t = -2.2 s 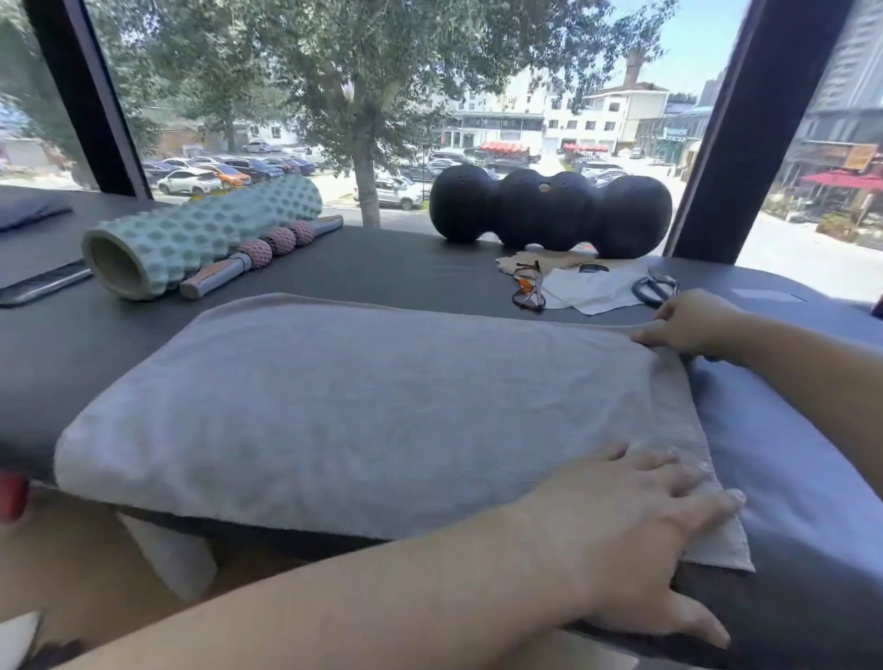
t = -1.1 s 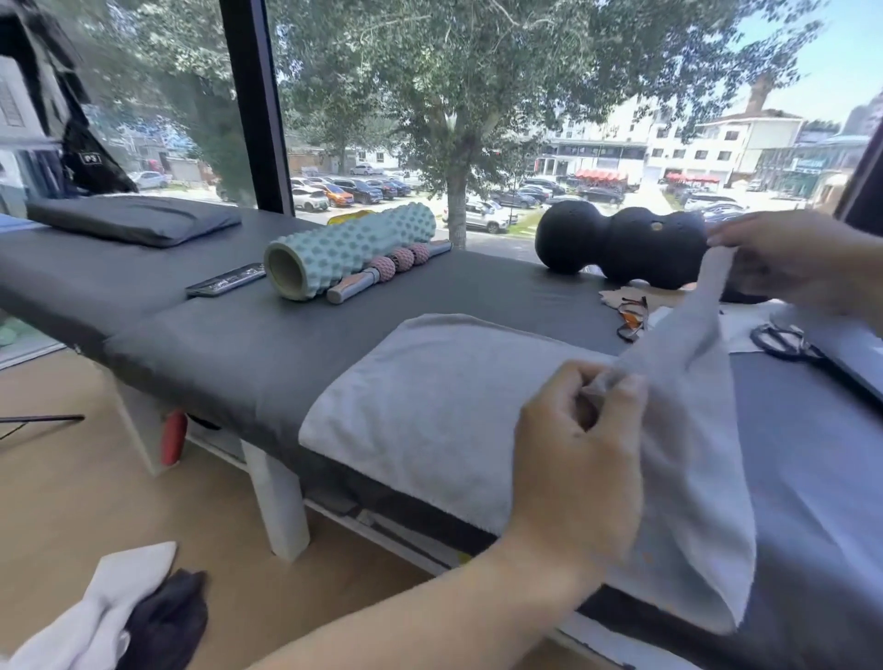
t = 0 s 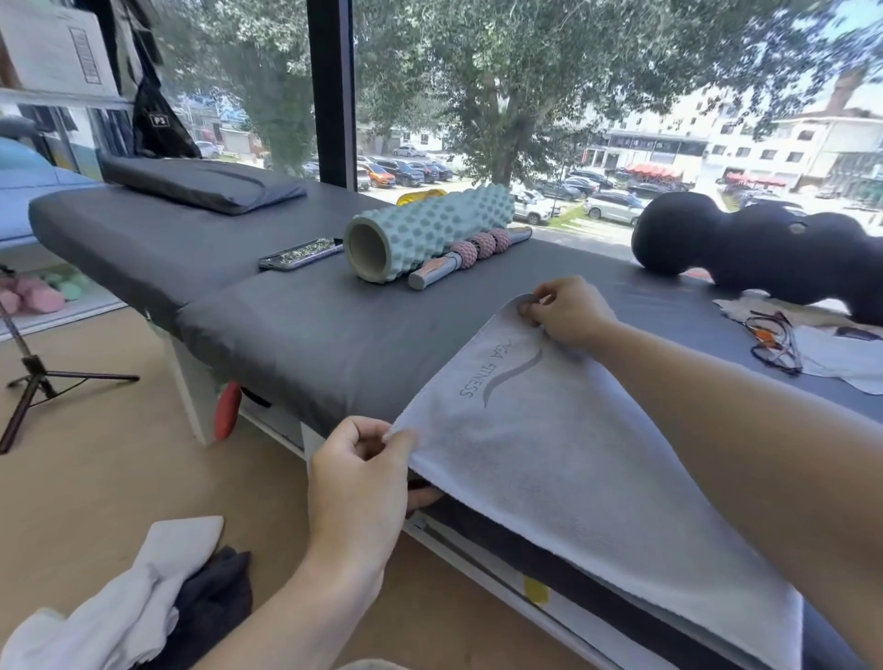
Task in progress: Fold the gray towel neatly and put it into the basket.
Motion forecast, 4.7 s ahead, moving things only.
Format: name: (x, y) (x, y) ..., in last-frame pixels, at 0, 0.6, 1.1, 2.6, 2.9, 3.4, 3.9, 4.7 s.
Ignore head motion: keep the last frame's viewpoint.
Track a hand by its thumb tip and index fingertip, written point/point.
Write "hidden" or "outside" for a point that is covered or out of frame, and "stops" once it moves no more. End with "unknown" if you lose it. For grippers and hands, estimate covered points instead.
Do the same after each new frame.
gray towel with logo: (579, 456) (575, 462) (551, 457) (588, 428) (620, 443) (631, 449) (577, 437) (549, 450)
left hand: (410, 433)/(402, 444) (407, 421)/(394, 427) (398, 421)/(399, 452) (753, 603)/(768, 553) (844, 613)/(848, 553) (619, 459)/(613, 535) (485, 450)/(450, 492) (434, 449)/(437, 411)
right hand: (523, 307)/(526, 310) (513, 310)/(527, 317) (503, 299)/(518, 307) (735, 368)/(767, 367) (809, 365)/(788, 363) (705, 274)/(691, 273) (594, 299)/(587, 297) (547, 327)/(540, 318)

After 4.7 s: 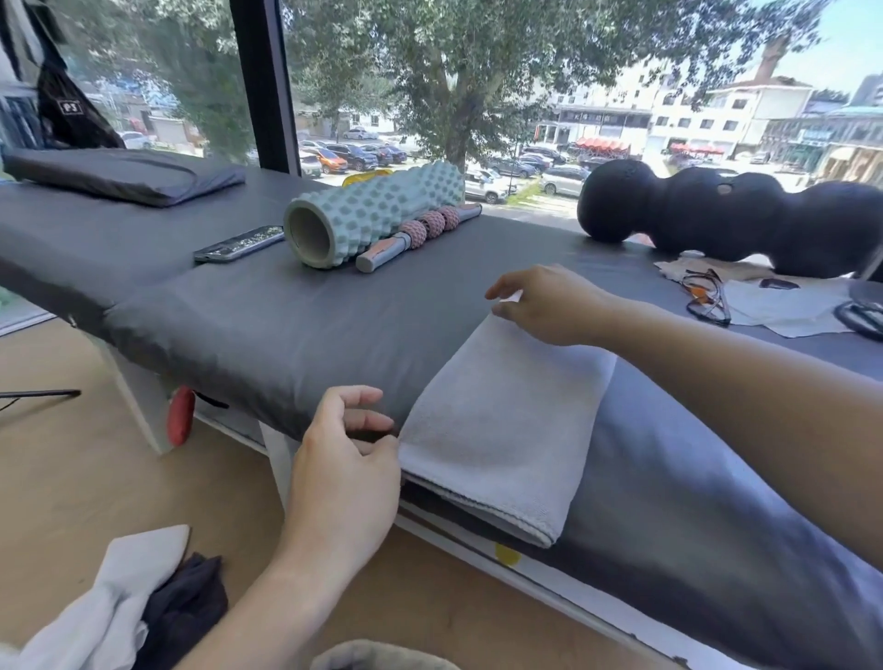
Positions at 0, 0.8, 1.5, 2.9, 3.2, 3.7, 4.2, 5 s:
gray towel with logo: (504, 421) (514, 386) (553, 381) (544, 379) (535, 378) (535, 365) (554, 476) (558, 395)
left hand: (387, 431)/(386, 393) (615, 557)/(596, 441) (555, 429)/(544, 381) (511, 409)/(528, 355) (513, 422)/(521, 357) (508, 405)/(515, 358) (551, 322)/(499, 350) (508, 431)/(522, 420)
right hand: (496, 302)/(490, 294) (545, 308)/(545, 300) (593, 312)/(607, 302) (562, 363)/(537, 325) (557, 394)/(534, 341) (593, 380)/(563, 356) (587, 403)/(558, 362) (627, 453)/(576, 433)

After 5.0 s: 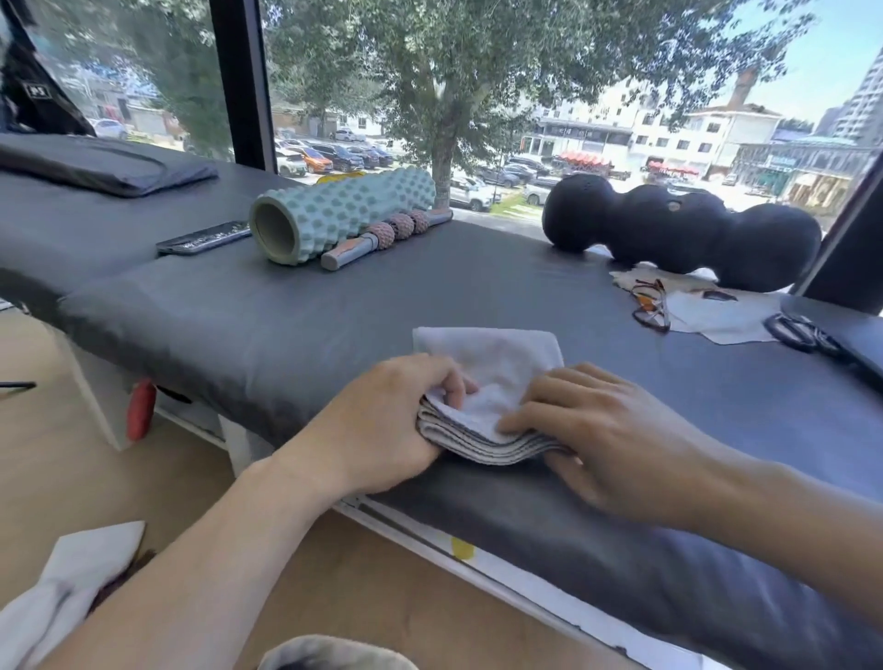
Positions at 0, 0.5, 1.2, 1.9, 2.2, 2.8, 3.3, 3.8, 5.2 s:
gray towel with logo: (490, 387) (490, 372) (490, 342) (508, 396) (520, 390) (480, 387) (471, 399) (475, 393) (219, 627)
left hand: (444, 420)/(453, 409) (452, 344)/(438, 360) (445, 348)/(428, 290) (480, 369)/(480, 371) (477, 350)/(468, 305) (464, 364)/(442, 315) (467, 374)/(437, 326) (470, 380)/(450, 333) (239, 634)/(268, 553)
right hand: (550, 442)/(506, 423) (526, 344)/(529, 365) (531, 346)/(542, 291) (552, 399)/(537, 400) (516, 274)/(488, 260) (467, 408)/(457, 324) (469, 376)/(460, 330) (477, 372)/(471, 329) (232, 618)/(242, 560)

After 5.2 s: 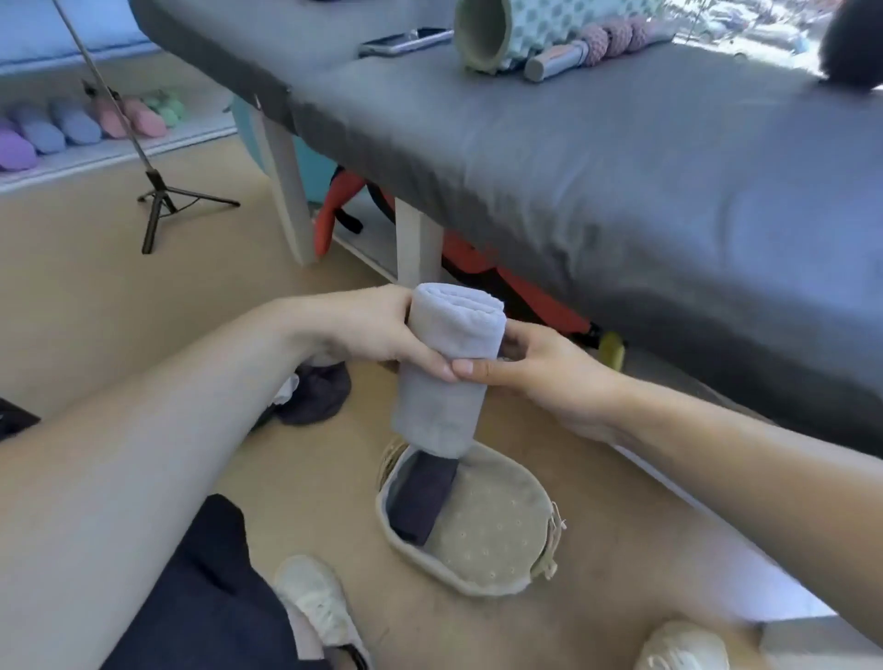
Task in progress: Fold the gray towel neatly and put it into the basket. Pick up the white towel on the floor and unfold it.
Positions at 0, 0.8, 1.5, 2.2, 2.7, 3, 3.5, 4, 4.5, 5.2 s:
gray towel with logo: (450, 367) (459, 529) (455, 519) (463, 507) (438, 544) (438, 544) (438, 544) (438, 544) (438, 544) hidden
white towel: (286, 390) (286, 390) (286, 390) (286, 390) (286, 390) (232, 383) (262, 417) (346, 418) (577, 429) outside
left hand: (457, 382)/(472, 336) (461, 383)/(455, 313) (454, 393)/(453, 346) (424, 383)/(423, 344) (279, 369)/(278, 345) (229, 431)/(214, 419) (283, 438)/(283, 447) (347, 342)/(354, 353) (603, 399)/(563, 342) (774, 304)/(771, 319)
right hand: (454, 368)/(451, 335) (470, 519)/(468, 528) (478, 514)/(460, 513) (415, 540)/(406, 526) (367, 450)/(357, 448) (295, 436)/(291, 421) (307, 449)/(309, 429) (344, 382)/(355, 366) (637, 304)/(582, 294) outside

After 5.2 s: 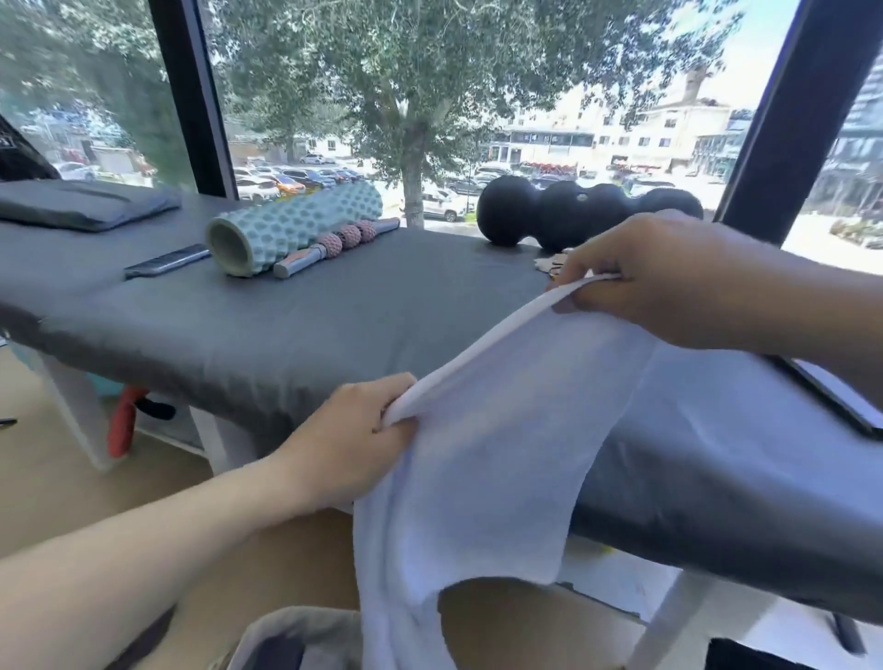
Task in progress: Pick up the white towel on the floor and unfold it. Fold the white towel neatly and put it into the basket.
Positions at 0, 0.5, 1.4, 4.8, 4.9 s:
white towel: (490, 456) (511, 456) (485, 405) (548, 383) (494, 357)
left hand: (404, 418)/(398, 430) (272, 383)/(283, 386) (336, 272)/(331, 276) (526, 314)/(528, 318) (444, 312)/(453, 314)
right hand: (549, 299)/(547, 303) (689, 321)/(718, 329) (660, 328)/(690, 339) (596, 162)/(580, 156) (506, 181)/(494, 176)

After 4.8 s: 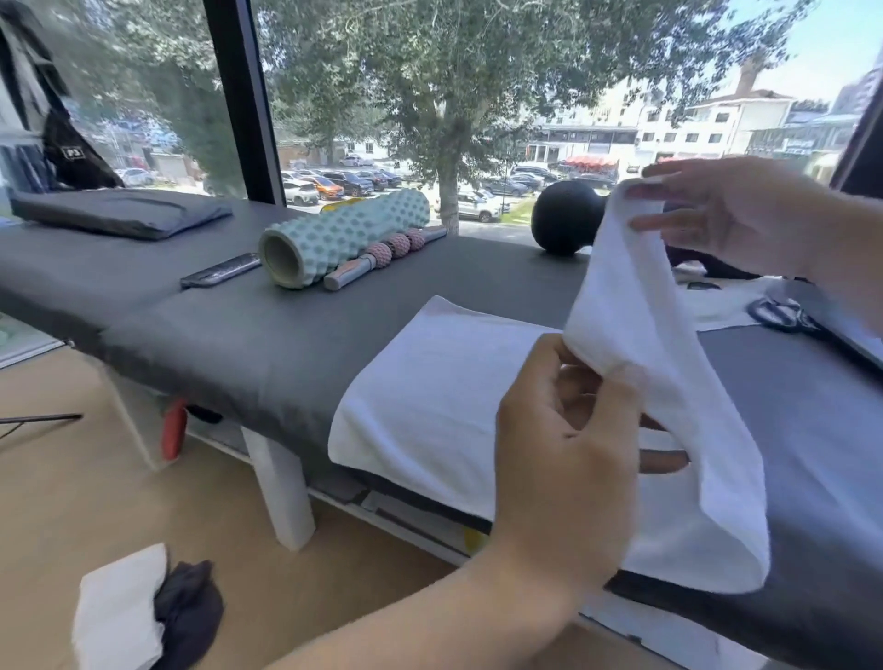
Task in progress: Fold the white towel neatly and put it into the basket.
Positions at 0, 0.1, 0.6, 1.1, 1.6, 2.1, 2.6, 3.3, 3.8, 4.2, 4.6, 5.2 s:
white towel: (648, 442) (580, 409) (471, 429) (455, 419) (441, 416) (463, 421) (486, 419) (496, 402) (524, 391) (490, 413) (473, 421) (460, 423)
left hand: (632, 365)/(634, 369) (527, 358)/(538, 359) (344, 413)/(350, 425) (331, 421)/(334, 432) (299, 404)/(311, 420) (342, 410)/(307, 458) (335, 407)/(313, 373) (604, 502)/(614, 484) (586, 435)/(566, 469) (423, 429)/(389, 477) (393, 442)/(361, 482) (404, 421)/(383, 412)
right hand: (686, 171)/(664, 164) (578, 193)/(562, 187) (440, 308)/(452, 319) (425, 300)/(438, 308) (423, 287)/(435, 295) (429, 303)/(468, 310) (567, 330)/(624, 350) (626, 327)/(631, 322) (619, 258)/(624, 251) (497, 275)/(509, 274) (466, 287)/(486, 294) (463, 308)/(451, 303)

